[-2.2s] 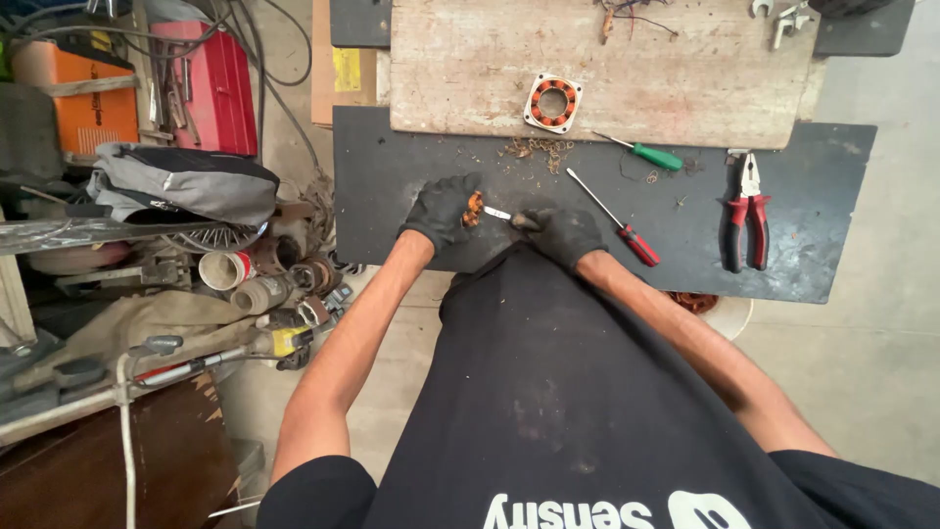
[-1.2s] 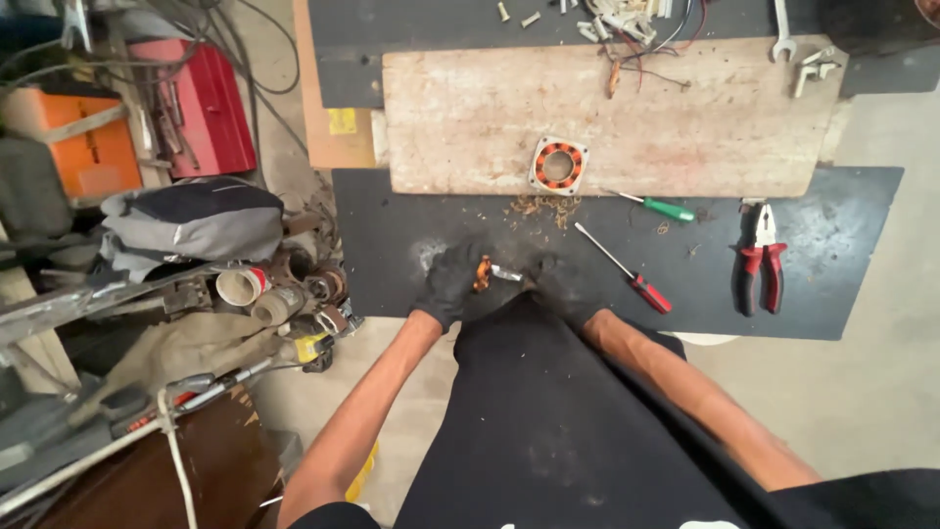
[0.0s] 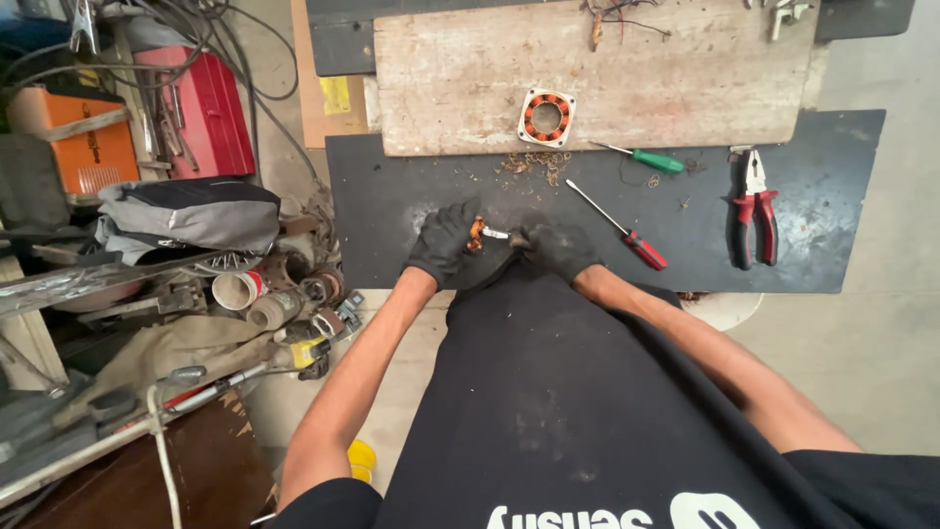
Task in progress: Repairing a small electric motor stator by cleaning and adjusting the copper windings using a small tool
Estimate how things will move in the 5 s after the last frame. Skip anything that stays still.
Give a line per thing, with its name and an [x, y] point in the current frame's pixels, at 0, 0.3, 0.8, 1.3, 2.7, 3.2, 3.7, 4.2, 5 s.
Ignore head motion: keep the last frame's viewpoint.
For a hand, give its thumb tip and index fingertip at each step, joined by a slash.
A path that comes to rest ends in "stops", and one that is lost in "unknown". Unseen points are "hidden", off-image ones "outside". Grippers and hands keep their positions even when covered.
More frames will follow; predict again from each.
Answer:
small copper-wound stator: [476, 234] [472, 234] [475, 244] [474, 234] [459, 224] [462, 218] [457, 205] [469, 227] [452, 226]
black-handled side cutters: [519, 240] [515, 245] [519, 264] [517, 241] [503, 249] [505, 263] [563, 257] [527, 237] [514, 230]
left hand: [474, 236]/[477, 200] [480, 225]/[474, 197] [484, 246]/[479, 215] [479, 237]/[480, 200] [460, 255]/[464, 194] [456, 248]/[468, 187] [454, 240]/[449, 185] [469, 253]/[479, 194] [467, 240]/[450, 190]
right hand: [521, 260]/[523, 228] [520, 258]/[520, 224] [519, 250]/[525, 236] [514, 258]/[524, 239] [501, 256]/[512, 244] [514, 288]/[511, 275] [558, 278]/[564, 245] [528, 248]/[531, 228] [525, 244]/[523, 227]

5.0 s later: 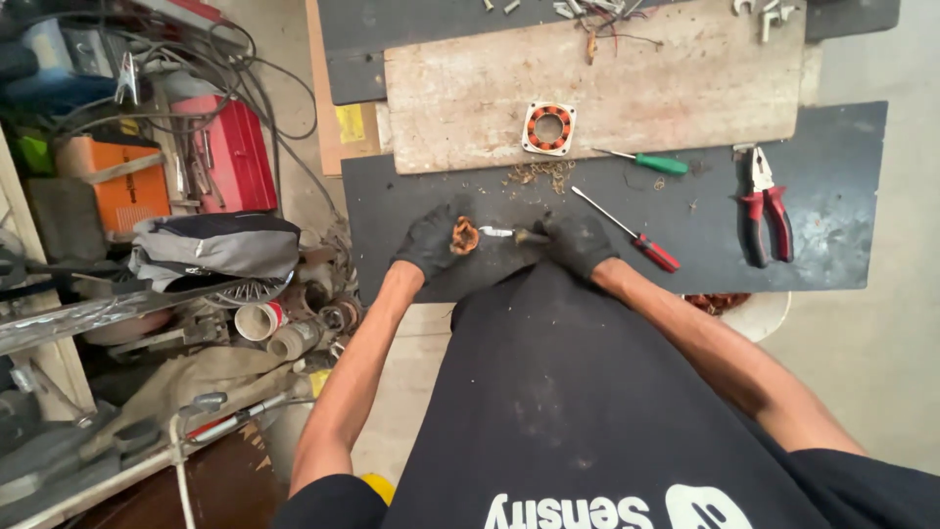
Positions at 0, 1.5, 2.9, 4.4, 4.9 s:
black-handled side cutters: [523, 235] [519, 236] [511, 227] [517, 251] [517, 255]
left hand: [477, 248]/[459, 200] [477, 255]/[476, 215] [477, 227]/[472, 192] [477, 253]/[480, 220] [472, 256]/[479, 220]
right hand: [534, 248]/[532, 233] [527, 245]/[524, 219] [504, 227]/[520, 219] [520, 263]/[518, 240] [517, 267]/[520, 245]

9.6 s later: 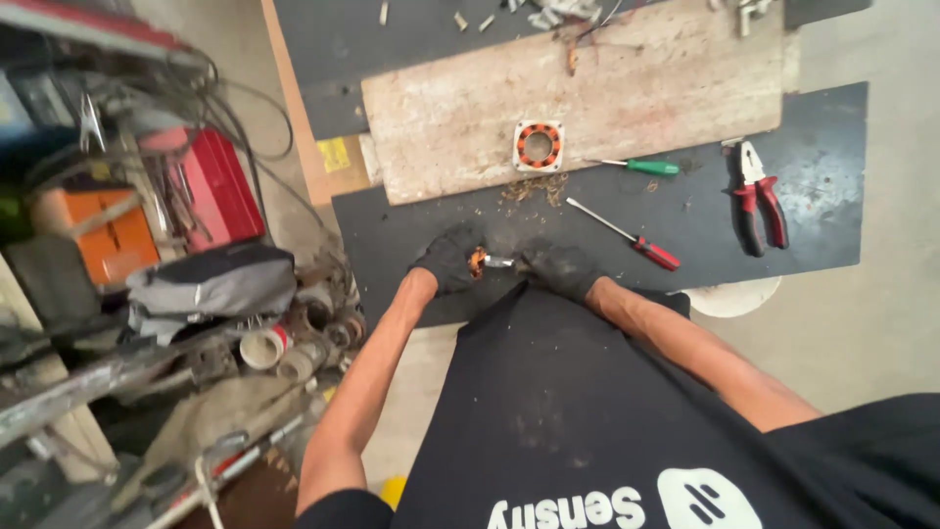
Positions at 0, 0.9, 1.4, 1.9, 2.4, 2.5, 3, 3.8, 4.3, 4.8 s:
small copper-wound stator: [476, 262] [472, 267] [469, 258] [469, 259] [463, 263] [463, 260] [478, 248] [462, 253] [460, 250] [444, 253]
black-handled side cutters: [521, 264] [512, 266] [517, 272] [522, 273] [508, 258] [508, 256] [516, 277] [548, 277] [553, 288] [557, 289]
left hand: [482, 281]/[483, 231] [483, 280]/[484, 246] [486, 274]/[484, 235] [487, 272]/[488, 237] [474, 280]/[472, 233] [473, 278]/[476, 238] [483, 267]/[483, 215] [468, 280]/[455, 225] [465, 273]/[454, 221] [456, 279]/[418, 235]
right hand: [525, 283]/[520, 251] [521, 284]/[519, 261] [496, 275]/[525, 240] [518, 281]/[516, 251] [507, 287]/[516, 262] [510, 284]/[516, 258] [507, 317]/[509, 318] [547, 307]/[551, 285] [546, 322]/[554, 294] [548, 318]/[554, 293]

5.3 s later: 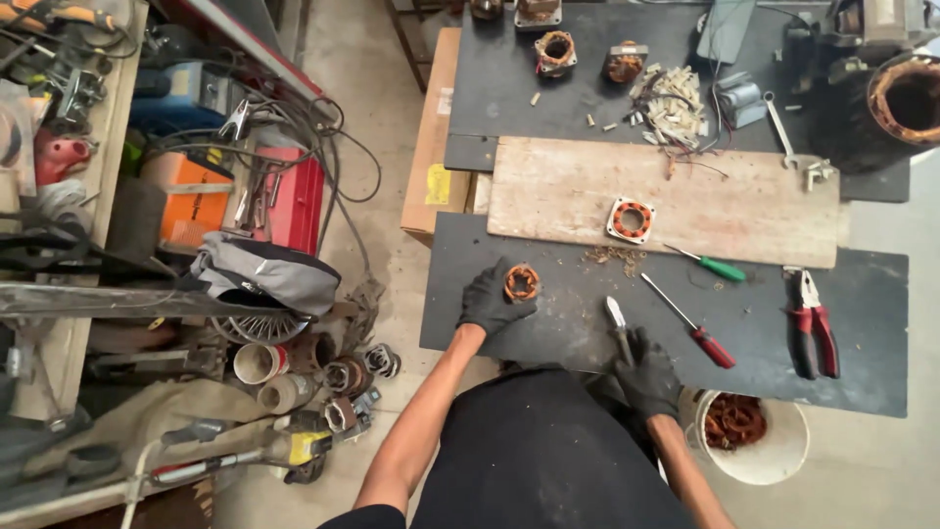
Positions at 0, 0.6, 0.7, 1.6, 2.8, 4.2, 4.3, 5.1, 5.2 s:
small copper-wound stator: [521, 284] [541, 298] [537, 299] [524, 298] [535, 288] [537, 289] stops
black-handled side cutters: [623, 335] [621, 315] stops
red-handled screwdriver: [692, 326] [687, 326] [689, 327] [602, 341] [573, 334] [599, 327] [595, 330] [584, 321] [584, 319]
left hand: [536, 308]/[506, 261] [547, 324]/[539, 274] [543, 325]/[533, 276] [526, 320]/[512, 281] [546, 308]/[525, 271] [553, 306]/[524, 272] [548, 308]/[522, 274] [544, 313]/[523, 274] [547, 313]/[532, 273]
right hand: [611, 356]/[634, 328] [675, 345]/[686, 319] [683, 345]/[688, 319] [603, 346]/[602, 327] [578, 332]/[568, 325] [601, 317]/[596, 313] [595, 320]/[588, 318] [588, 314]/[580, 320] [585, 313]/[580, 319]

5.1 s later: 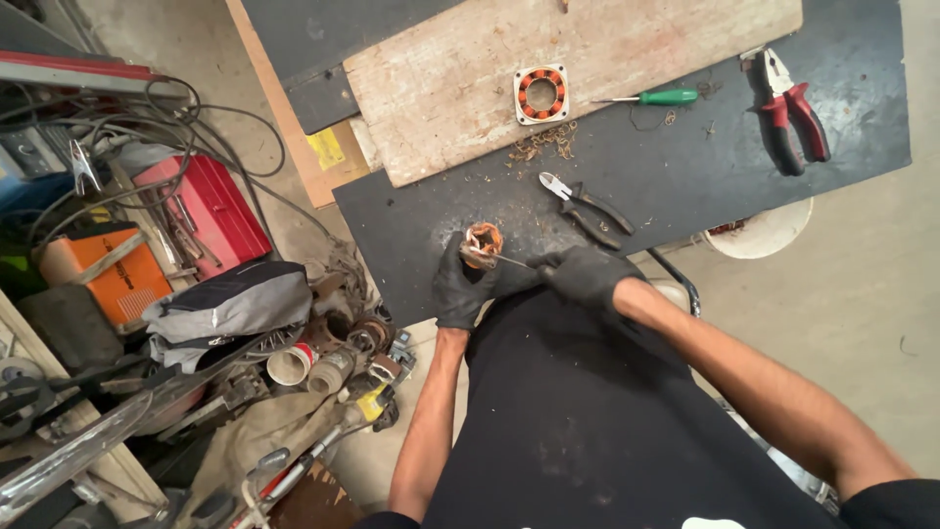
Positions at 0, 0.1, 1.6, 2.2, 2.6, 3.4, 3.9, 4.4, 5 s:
small copper-wound stator: [480, 245] [485, 244] [486, 239] [496, 250] [496, 250] [501, 242] [499, 244] [499, 245] [486, 250]
black-handled side cutters: [582, 206] [582, 206] [582, 206] [579, 207] [587, 203] [554, 240] stops
red-handled screwdriver: [538, 267] [536, 267] [623, 236] [647, 177] stops
left hand: [498, 264]/[457, 231] [500, 264]/[464, 228] [510, 251]/[472, 222] [520, 269]/[491, 222] [508, 268]/[495, 225] [507, 254]/[497, 220] [507, 254]/[497, 221] [508, 254]/[498, 226] [487, 229]/[492, 225]
right hand: [536, 266]/[533, 266] [532, 268]/[533, 266] [624, 261]/[632, 224] [571, 241]/[569, 209] [592, 232]/[591, 200] [557, 255]/[546, 234] [555, 256]/[543, 234] [555, 256]/[543, 234] [553, 247]/[550, 228]

